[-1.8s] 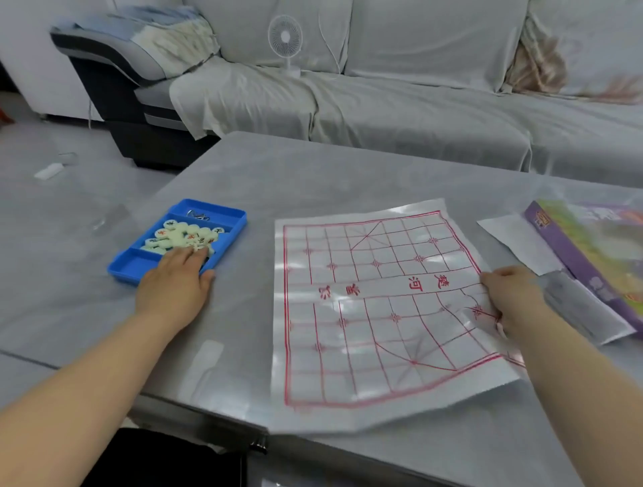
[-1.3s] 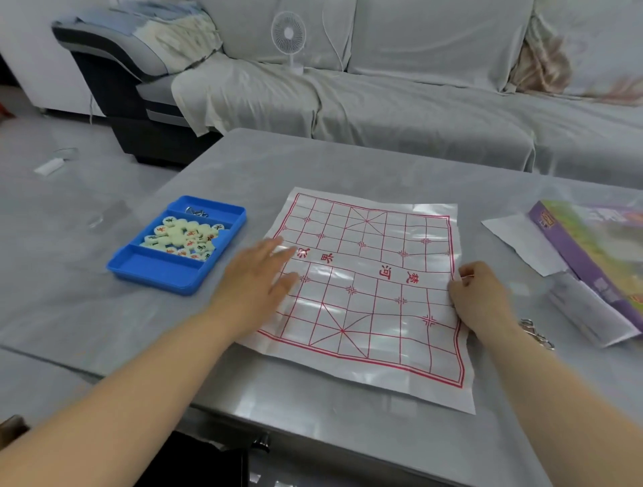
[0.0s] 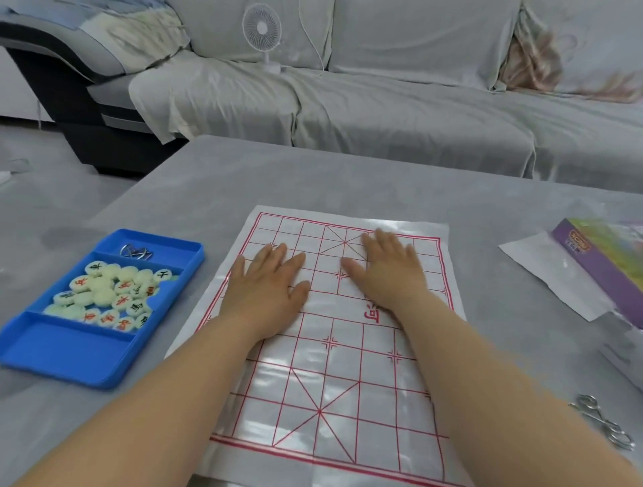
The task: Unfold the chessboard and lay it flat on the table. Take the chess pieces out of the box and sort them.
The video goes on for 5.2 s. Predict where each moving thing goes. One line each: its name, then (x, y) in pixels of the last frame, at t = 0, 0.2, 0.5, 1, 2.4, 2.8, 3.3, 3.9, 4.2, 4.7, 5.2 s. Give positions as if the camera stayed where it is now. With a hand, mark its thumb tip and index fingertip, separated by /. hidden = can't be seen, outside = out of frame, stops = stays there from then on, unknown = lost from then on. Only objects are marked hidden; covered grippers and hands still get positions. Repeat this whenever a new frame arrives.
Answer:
blue plastic box with clear lid: (106, 301) (106, 301) (106, 301) (106, 301) (104, 287) (103, 282) (224, 323) (408, 387) (414, 369) (435, 377) (439, 383)
key-shaped metal puzzle: (603, 420) (603, 420) (603, 420) (603, 420) (603, 420) (603, 420) (603, 420) (615, 419) (564, 334) (640, 353) (640, 353)
metal ring puzzle: (136, 252) (136, 252) (136, 252) (136, 252) (136, 252) (136, 252) (136, 252) (136, 252) (136, 252) (439, 303) (490, 299)
left hand: (304, 275)/(301, 243) (309, 277)/(289, 238) (311, 276)/(288, 237) (304, 238)/(285, 212) (14, 301)/(11, 318) outside (130, 320)/(145, 310) (318, 379)/(329, 348) (331, 365)/(342, 335) (364, 364)/(375, 331) (370, 368)/(378, 335)
right hand: (342, 258)/(360, 230) (390, 246)/(417, 226) (416, 243)/(432, 220) (359, 284)/(370, 250) (131, 332)/(110, 294) (138, 304)/(134, 285) (295, 357)/(271, 327) (595, 404)/(574, 378) (557, 315)/(531, 307) (463, 306)/(426, 291) (465, 309)/(437, 305)

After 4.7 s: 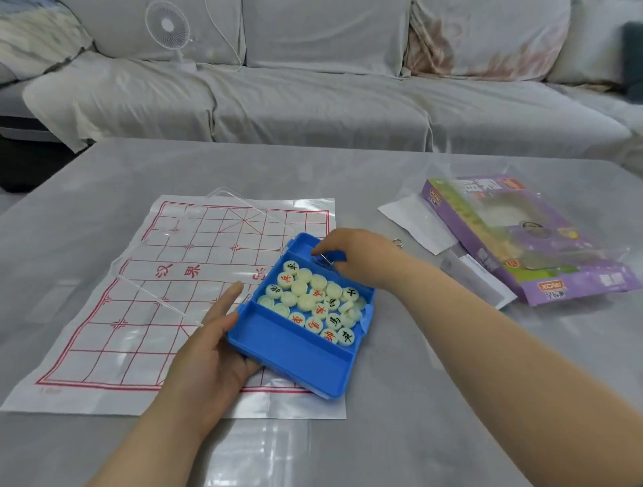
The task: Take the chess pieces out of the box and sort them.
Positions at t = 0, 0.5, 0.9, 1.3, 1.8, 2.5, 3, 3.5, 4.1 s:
blue plastic box with clear lid: (306, 311) (308, 314) (317, 313) (321, 307) (321, 316) (302, 321) (291, 320) stops
metal ring puzzle: (327, 259) (360, 248) (389, 237) (394, 245) stops
handful of round chess pieces: hidden hidden hidden hidden hidden (346, 294) (393, 336) (389, 347) (389, 347)
left hand: (241, 308)/(248, 281) (245, 310)/(244, 282) (256, 310)/(250, 285) (247, 291)/(249, 272) (238, 300)/(245, 283) (187, 333)/(175, 310) (154, 330)/(124, 311) (159, 329)/(146, 288) (331, 332)/(331, 292)
right hand: (332, 254)/(306, 248) (337, 258)/(320, 260) (396, 235)/(383, 228) (355, 277)/(348, 263) (350, 324)/(340, 293) (337, 284)/(340, 274) (379, 326)/(381, 321) (374, 334)/(365, 310) (368, 335)/(359, 309)

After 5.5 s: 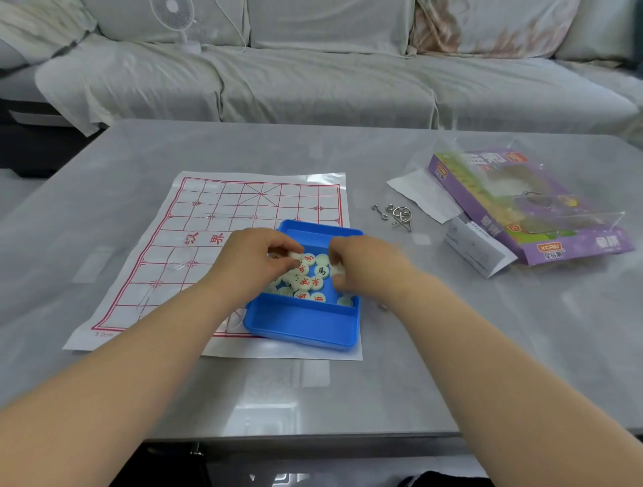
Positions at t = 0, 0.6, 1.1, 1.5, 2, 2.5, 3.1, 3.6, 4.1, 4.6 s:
handful of round chess pieces: (295, 258) (413, 304) hidden hidden hidden hidden hidden hidden hidden hidden
handful of round chess pieces: (337, 269) (433, 299) (419, 299) hidden hidden hidden hidden hidden hidden hidden
handful of round chess pieces: hidden hidden hidden hidden (293, 276) (274, 266) (333, 287) (409, 328) (414, 333) hidden
handful of round chess pieces: hidden hidden hidden hidden hidden (315, 275) (389, 254) (438, 311) (428, 305) hidden
left hand: (298, 256)/(304, 246) (411, 304)/(415, 296) (356, 284)/(361, 263) (305, 283)/(306, 257) (304, 275)/(309, 265) (282, 261)/(287, 251) (343, 287)/(352, 279) (432, 323)/(435, 303) (290, 279)/(294, 262) (311, 274)/(310, 273)
right hand: (336, 271)/(330, 260) (423, 300)/(414, 289) (416, 297)/(411, 270) (335, 271)/(320, 248) (318, 284)/(309, 268) (325, 277)/(309, 267) (377, 254)/(357, 248) (433, 312)/(424, 291) (440, 299)/(433, 276) (337, 266)/(318, 251)

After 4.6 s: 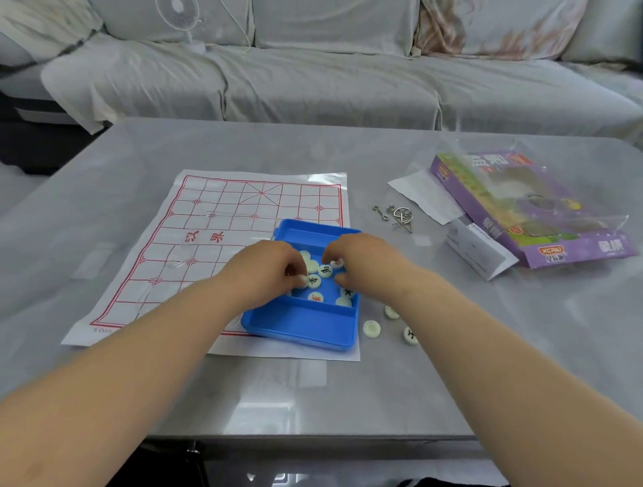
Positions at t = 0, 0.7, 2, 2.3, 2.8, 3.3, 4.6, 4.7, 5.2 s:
handful of round chess pieces: (302, 278) (261, 276) (407, 304) hidden hidden hidden hidden hidden hidden
handful of round chess pieces: hidden (301, 274) (415, 290) (406, 298) (405, 280) (425, 289) hidden hidden hidden
left hand: (309, 273)/(308, 272) (267, 274)/(266, 270) (421, 317)/(414, 294) (336, 291)/(336, 280) (305, 284)/(303, 275) (312, 282)/(310, 274) (309, 277)/(307, 263) (306, 276)/(306, 262) (301, 267)/(309, 268)
right hand: (335, 265)/(316, 250) (304, 281)/(297, 257) (421, 290)/(412, 284) (397, 295)/(382, 284) (388, 272)/(382, 273) (456, 356)/(456, 337) (337, 277)/(342, 264) (339, 283)/(340, 266) (326, 275)/(320, 266)

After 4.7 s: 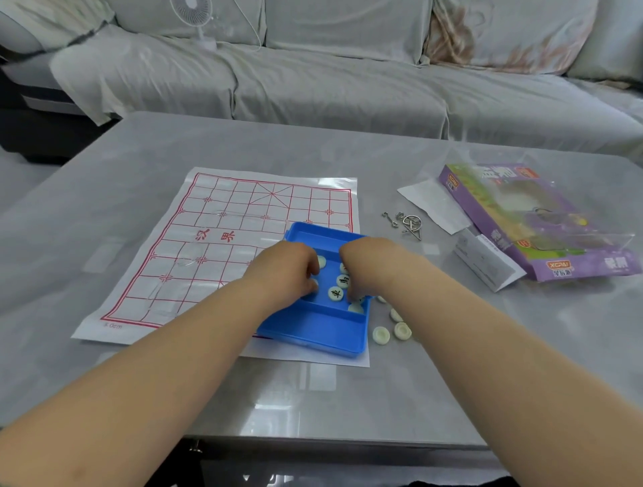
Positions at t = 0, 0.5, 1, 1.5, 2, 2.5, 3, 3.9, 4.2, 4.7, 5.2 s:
round chess piece with red character: hidden (311, 276) (325, 269) (369, 308) (411, 346) stops
round chess piece with black character: hidden hidden (390, 250) (446, 295) hidden hidden hidden hidden hidden hidden hidden
round chess piece with black character: hidden hidden hidden hidden hidden hidden hidden (310, 289) (343, 275) (403, 272) hidden
left hand: (317, 279)/(317, 265) (313, 270)/(320, 272) (338, 274)/(340, 261) (433, 337)/(437, 327) (335, 287)/(335, 279) (338, 301)/(331, 297) (345, 302)/(326, 296) (316, 294)/(304, 285) (352, 277)/(349, 269) (404, 266)/(410, 256) (295, 262)/(303, 248)
right hand: (349, 288)/(351, 272) (337, 280)/(331, 270) (387, 257)/(383, 247) (443, 297)/(441, 278) (385, 277)/(368, 265) (355, 277)/(351, 266) (342, 288)/(340, 266) (423, 290)/(425, 302) (433, 282)/(435, 287) (442, 280)/(437, 275) (387, 269)/(377, 258)

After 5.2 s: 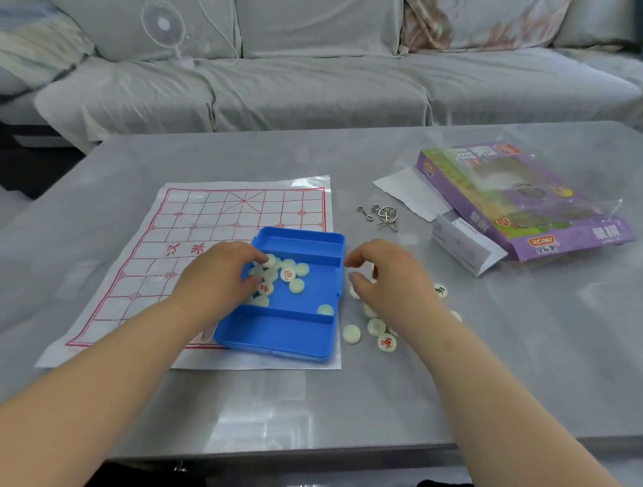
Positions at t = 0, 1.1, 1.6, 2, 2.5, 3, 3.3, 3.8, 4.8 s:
handful of round chess pieces: hidden (284, 280) (303, 259) (410, 283) (412, 289) hidden hidden hidden hidden
handful of round chess pieces: hidden hidden (252, 268) (358, 283) (375, 261) hidden hidden hidden hidden
handful of round chess pieces: hidden hidden hidden hidden hidden hidden hidden (286, 292) (372, 310)
handful of round chess pieces: hidden hidden hidden hidden hidden hidden hidden (309, 269) (418, 295)
left hand: (260, 268)/(269, 252) (274, 271)/(268, 270) (263, 272)/(263, 250) (371, 281)/(376, 261) (379, 260)/(382, 238) (261, 285)/(274, 269) (272, 294)/(282, 268) (294, 288)/(290, 282) (384, 308)/(387, 284)
right hand: (351, 265)/(340, 254) (278, 288)/(276, 267) (304, 265)/(297, 252) (407, 292)/(405, 281) (419, 278)/(412, 266) (312, 274)/(294, 269) (292, 271)/(272, 259) (306, 266)/(301, 250) (408, 295)/(408, 277)

